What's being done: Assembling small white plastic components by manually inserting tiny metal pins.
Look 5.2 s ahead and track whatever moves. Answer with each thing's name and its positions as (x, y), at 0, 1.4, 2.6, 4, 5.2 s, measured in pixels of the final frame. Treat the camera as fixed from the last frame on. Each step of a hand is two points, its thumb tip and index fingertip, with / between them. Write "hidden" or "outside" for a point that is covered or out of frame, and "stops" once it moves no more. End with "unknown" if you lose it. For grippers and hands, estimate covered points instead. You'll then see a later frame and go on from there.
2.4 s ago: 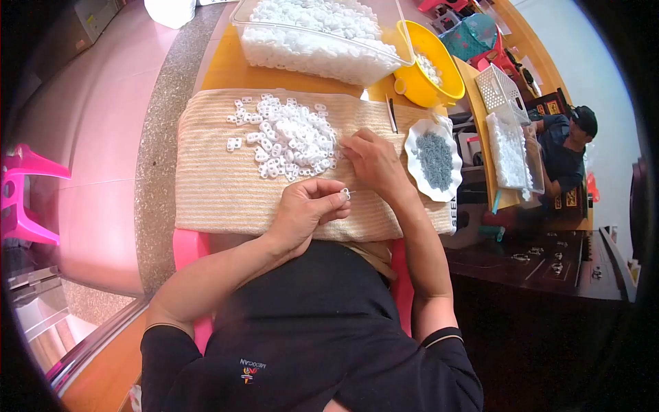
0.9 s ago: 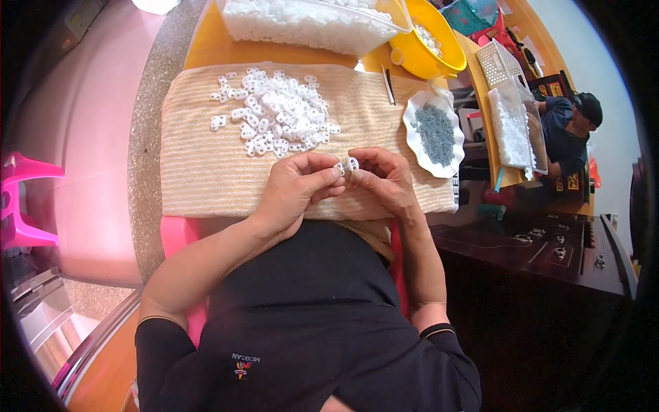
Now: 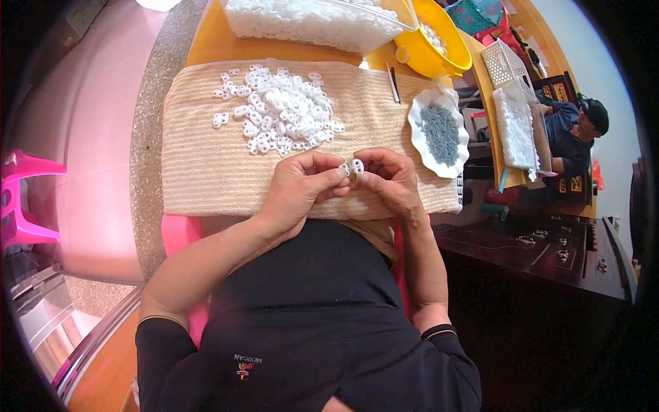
white plastic cover with holes: (357, 166) (355, 148) stops
right hand: (360, 175)/(355, 156) (369, 159)/(367, 144) (357, 166)/(351, 165) (350, 168)/(345, 169) (347, 164)/(340, 170)

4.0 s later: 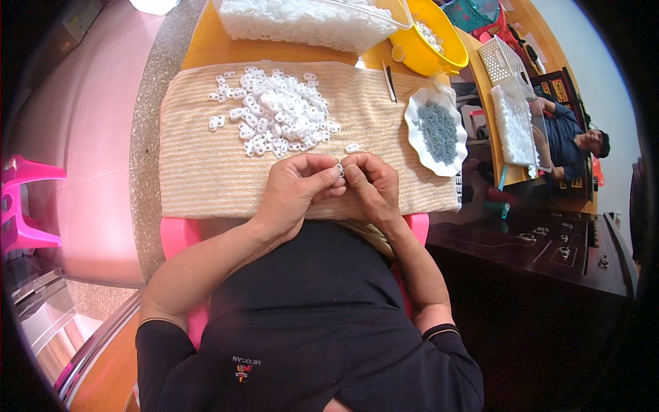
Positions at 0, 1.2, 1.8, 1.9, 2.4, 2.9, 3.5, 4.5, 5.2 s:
white plastic cover with holes: (352, 147) (352, 147) (352, 147) (352, 147) hidden hidden (346, 162) (344, 163) (340, 167)
right hand: (347, 168)/(342, 169) (343, 165)/(337, 171) (363, 157)/(355, 156) (362, 154)/(358, 149) (358, 152)/(361, 147) (356, 163)/(351, 152) (358, 164)/(359, 157) (353, 170)/(347, 159) (341, 174)/(334, 164)

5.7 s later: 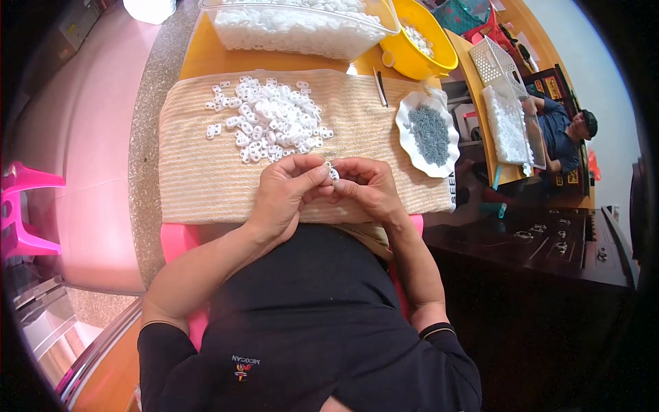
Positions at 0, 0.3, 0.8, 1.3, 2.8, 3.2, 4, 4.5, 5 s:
small white plastic base piece: (328, 166) (330, 167) (329, 170) (332, 172) stops
right hand: (337, 183)/(328, 166) (340, 180)/(332, 162) (346, 176)/(341, 157) (346, 178)/(341, 158) (342, 183)/(336, 165) unknown

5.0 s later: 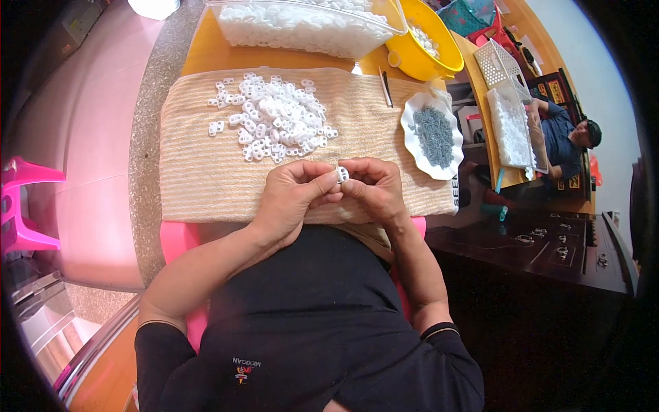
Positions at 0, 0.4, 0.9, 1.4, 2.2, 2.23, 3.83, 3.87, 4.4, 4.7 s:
small white plastic base piece: (340, 175) (341, 173) (343, 177) (342, 175) (478, 45) (467, 41) hidden hidden hidden hidden
white plastic cover with holes: (343, 175) (344, 173) (347, 177) (344, 175) (478, 45) (467, 41) hidden hidden hidden hidden
right hand: (344, 184)/(339, 166) (345, 181)/(341, 164) (348, 188)/(342, 167) (343, 188)/(338, 166) (475, 52)/(480, 48) (468, 50)/(474, 47) (342, 173)/(337, 162) (341, 175)/(337, 163) (336, 178)/(335, 170) (356, 178)/(355, 168)

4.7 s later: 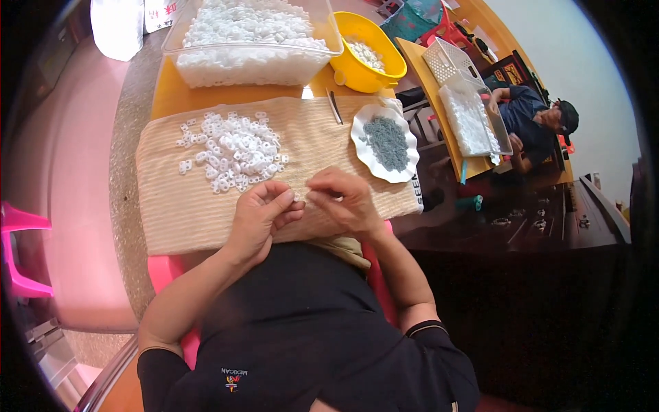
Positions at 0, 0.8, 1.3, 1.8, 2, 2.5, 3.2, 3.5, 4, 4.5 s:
tiny metal pin: hidden hidden hidden hidden hidden (379, 126) (304, 191) stops
right hand: (314, 195)/(312, 186) (369, 139)/(367, 137) (371, 140)/(369, 140) (370, 140)/(368, 138) (369, 139)/(367, 137) (380, 134)/(380, 123) (309, 193)/(306, 179) (307, 198)/(303, 191) (310, 195)/(306, 193) (309, 193)/(307, 193)

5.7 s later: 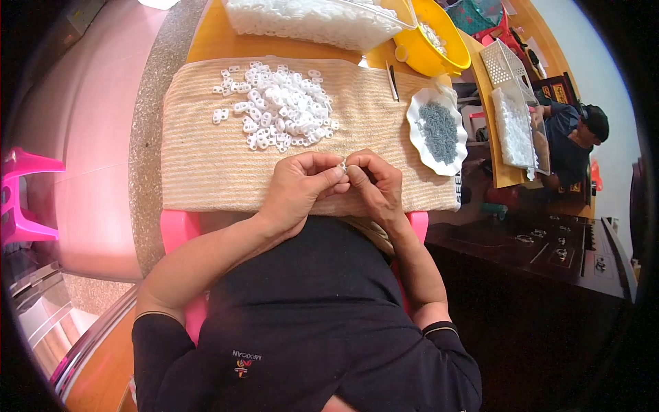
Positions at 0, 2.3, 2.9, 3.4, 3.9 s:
white plastic cover with holes: hidden hidden hidden (325, 107) (352, 114)
right hand: (350, 169)/(348, 171) (350, 124)/(348, 119) (338, 113)/(337, 105) (334, 111)/(330, 102) (357, 115)/(355, 113)

